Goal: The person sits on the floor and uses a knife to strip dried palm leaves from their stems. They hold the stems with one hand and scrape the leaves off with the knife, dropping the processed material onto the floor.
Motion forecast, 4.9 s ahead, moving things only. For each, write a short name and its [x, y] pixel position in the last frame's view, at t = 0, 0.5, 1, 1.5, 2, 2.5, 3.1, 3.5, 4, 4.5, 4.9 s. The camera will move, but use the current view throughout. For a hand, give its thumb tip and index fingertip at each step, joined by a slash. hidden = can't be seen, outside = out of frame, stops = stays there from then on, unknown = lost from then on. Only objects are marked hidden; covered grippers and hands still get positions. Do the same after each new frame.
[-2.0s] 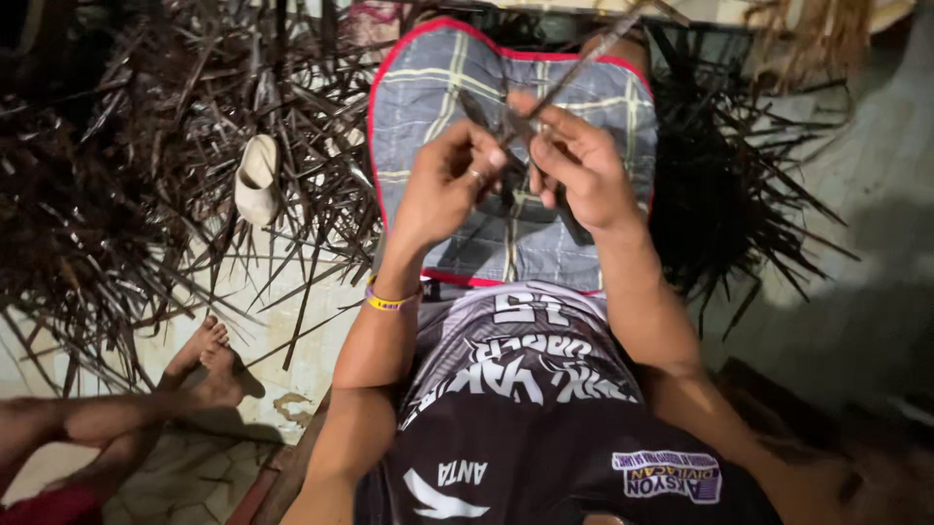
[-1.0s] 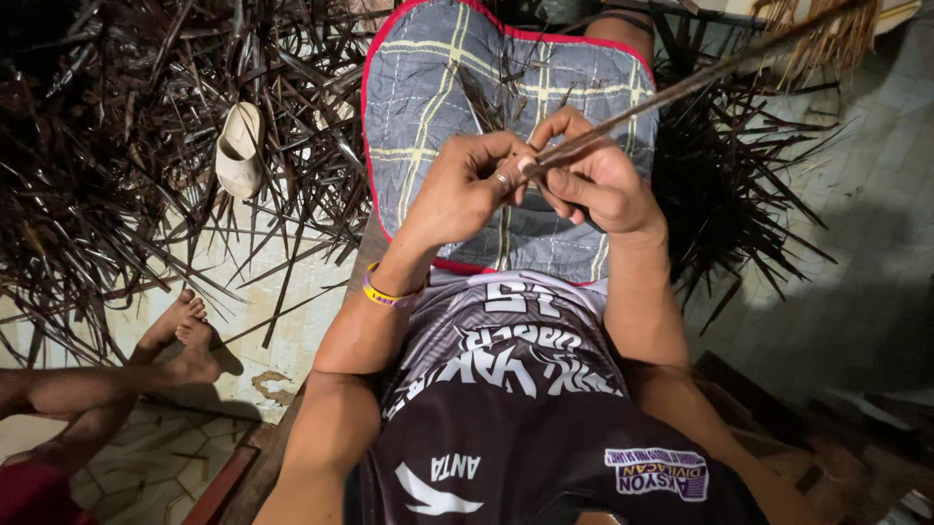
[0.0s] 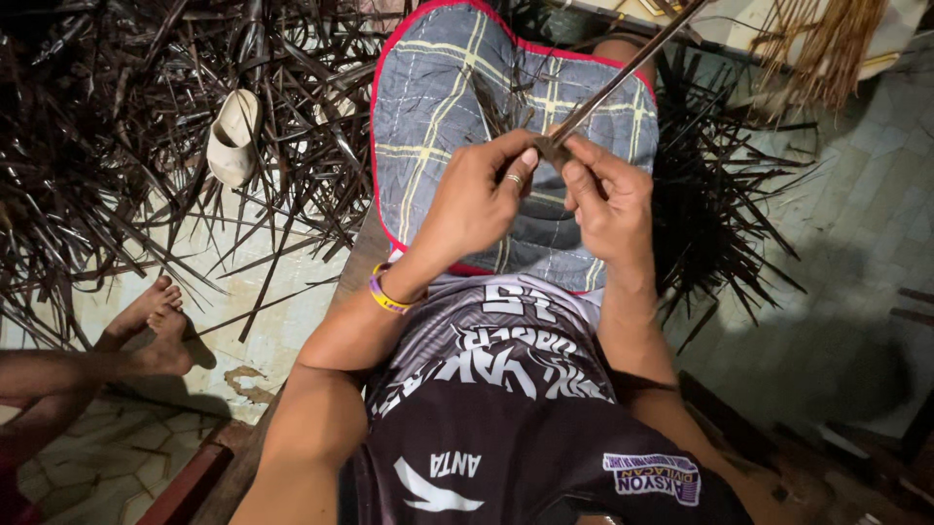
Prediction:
knife with black handle: [569, 178] [581, 173] [574, 168] [576, 176] [614, 162] [577, 162] [605, 160] [651, 157] [685, 165] [588, 173] [604, 196]
dried palm leaf with thin stem: [613, 83] [606, 88] [607, 92] [612, 102] [607, 119] [585, 107] [571, 115] [541, 103] [377, 64] [359, 65] [346, 73]
left hand: [532, 151]/[554, 151] [524, 160]/[549, 160] [527, 115]/[562, 120] [541, 153]/[561, 147] [477, 166]/[492, 168] [518, 106]/[514, 74] [515, 131]/[525, 133] [417, 125]/[431, 123] [346, 88]/[356, 86] [310, 87]/[322, 76] [291, 87]/[286, 55]
right hand: [569, 165]/[568, 136] [585, 143]/[579, 105] [575, 140]/[575, 100] [574, 148]/[570, 130] [628, 123]/[632, 88] [583, 126]/[594, 95] [623, 118]/[631, 96] [684, 106]/[697, 71] [744, 107]/[760, 77] [593, 120]/[583, 109] [613, 125]/[600, 115]

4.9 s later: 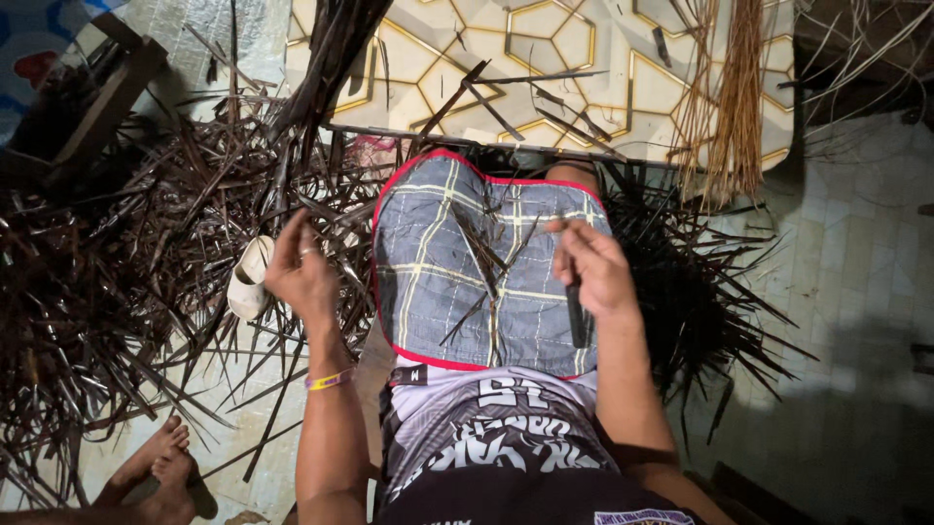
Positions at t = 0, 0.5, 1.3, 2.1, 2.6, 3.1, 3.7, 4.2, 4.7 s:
knife with black handle: [571, 284] [532, 294] [629, 255] [549, 283] [539, 276] [578, 278] [586, 273] [621, 265] [641, 264]
dried palm leaf with thin stem: [350, 216] [481, 218] [466, 275] [520, 237] [535, 230] [542, 236] [548, 245] [547, 237] [527, 232]
left hand: [307, 231]/[304, 209] [456, 245]/[476, 222] [448, 272]/[446, 268] [511, 255]/[516, 252] [511, 252]/[520, 267] [506, 262]/[513, 273] [514, 264]/[528, 262] [463, 274]/[475, 276] [389, 272]/[395, 282]
right hand: [565, 228]/[554, 222] [523, 249]/[509, 209] [653, 218]/[633, 194] [544, 246]/[532, 211] [532, 258]/[521, 233] [572, 247]/[565, 222] [587, 240]/[589, 217] [630, 224]/[628, 192] [656, 223]/[651, 193]

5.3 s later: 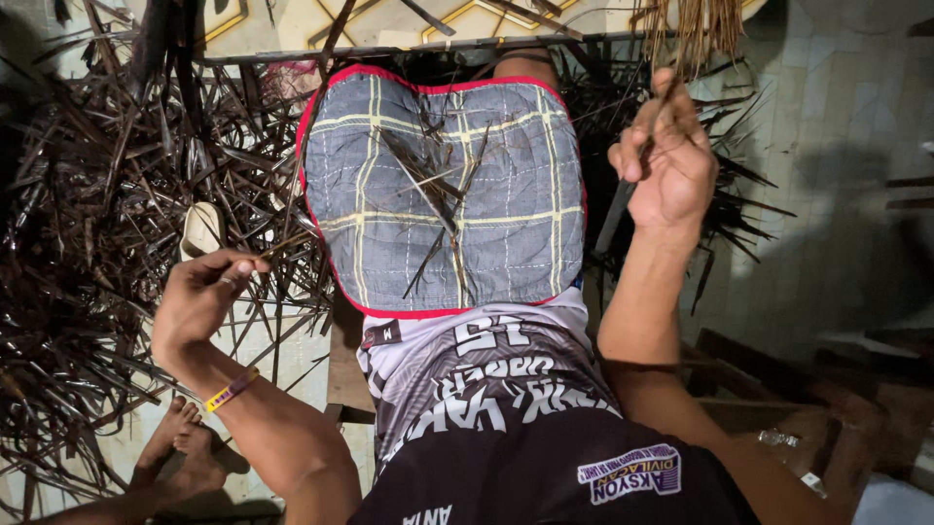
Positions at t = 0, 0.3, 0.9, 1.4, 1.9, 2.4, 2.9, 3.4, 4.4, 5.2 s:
knife with black handle: [633, 168] [644, 183] [468, 213] [508, 213] [508, 204] [490, 215] [529, 196] [504, 210] [476, 223] [500, 208]
dried palm leaf with thin stem: [438, 178] [278, 218] [434, 187] [452, 183] [451, 175] [438, 172] [437, 170] [442, 167] [424, 179] [438, 188]
left hand: [250, 266]/[266, 265] [254, 226]/[261, 222] [426, 193]/[433, 203] [426, 214]/[433, 228] [409, 218]/[418, 209] [428, 185]/[432, 183] [394, 201]/[397, 197] [415, 181]/[421, 186] [389, 195]/[406, 203] [409, 205]/[419, 224]
right hand: [657, 115]/[657, 78] [694, 142]/[688, 131] [451, 202]/[431, 164] [493, 183]/[474, 152] [497, 168]/[487, 142] [485, 177]/[464, 147] [529, 151]/[507, 113] [496, 166]/[471, 135] [454, 188]/[438, 158] [481, 167]/[466, 136]

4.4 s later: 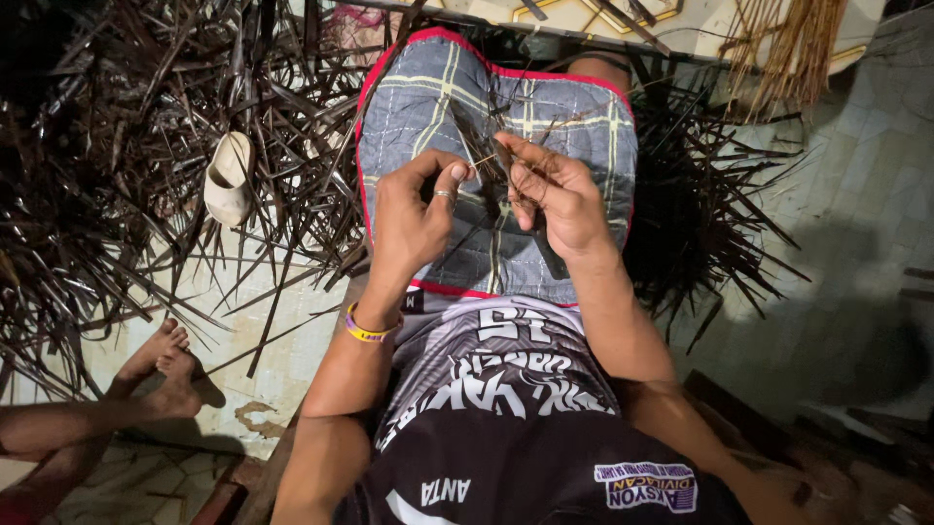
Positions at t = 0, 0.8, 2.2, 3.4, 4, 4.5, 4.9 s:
knife with black handle: [528, 211] [559, 202] [543, 237] [530, 206] [565, 185] [553, 190] [595, 177]
dried palm leaf with thin stem: [492, 156] [506, 168] [102, 269] [584, 152] [598, 114] [585, 108] [556, 133]
left hand: [458, 163]/[473, 174] [475, 178]/[480, 198] [188, 232]/[167, 239] [498, 180]/[503, 140] [491, 187]/[508, 189] [500, 181]/[512, 193] [475, 196]/[486, 214]
right hand: [516, 172]/[507, 139] [553, 157]/[544, 123] [531, 194]/[506, 180] [516, 157]/[511, 130] [567, 143]/[556, 130] [538, 165]/[534, 167] [607, 116]/[595, 143]

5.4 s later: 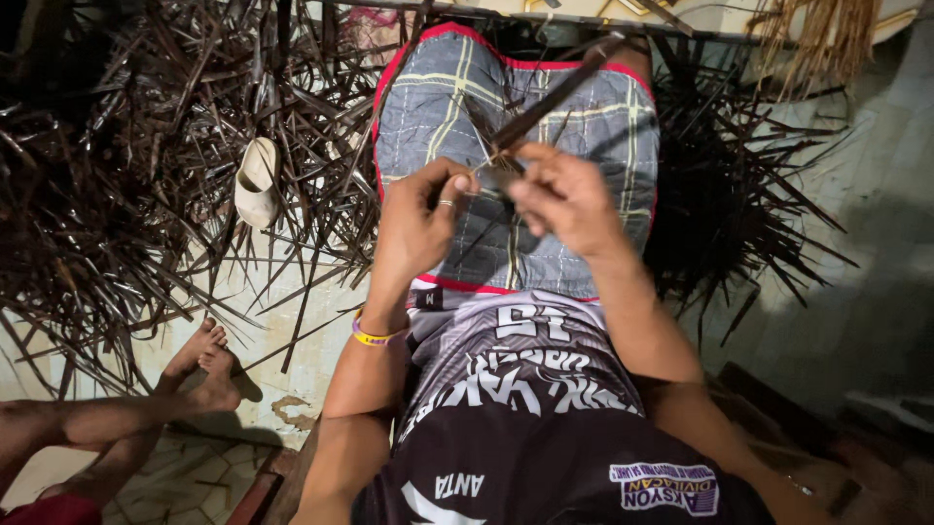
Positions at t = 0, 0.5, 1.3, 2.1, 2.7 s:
knife with black handle: [533, 201] [588, 184] [549, 210] [580, 178] [621, 167]
dried palm leaf with thin stem: [547, 105] [560, 117] [536, 115] [541, 141] [454, 156]
left hand: [464, 179]/[480, 191] [491, 195]/[504, 201] [496, 161]/[510, 159] [499, 190]/[511, 191] [423, 188]/[429, 192]
right hand: [513, 187]/[512, 162] [584, 137]/[583, 105] [520, 167]/[521, 166] [580, 127]/[574, 112] [604, 111]/[604, 89]

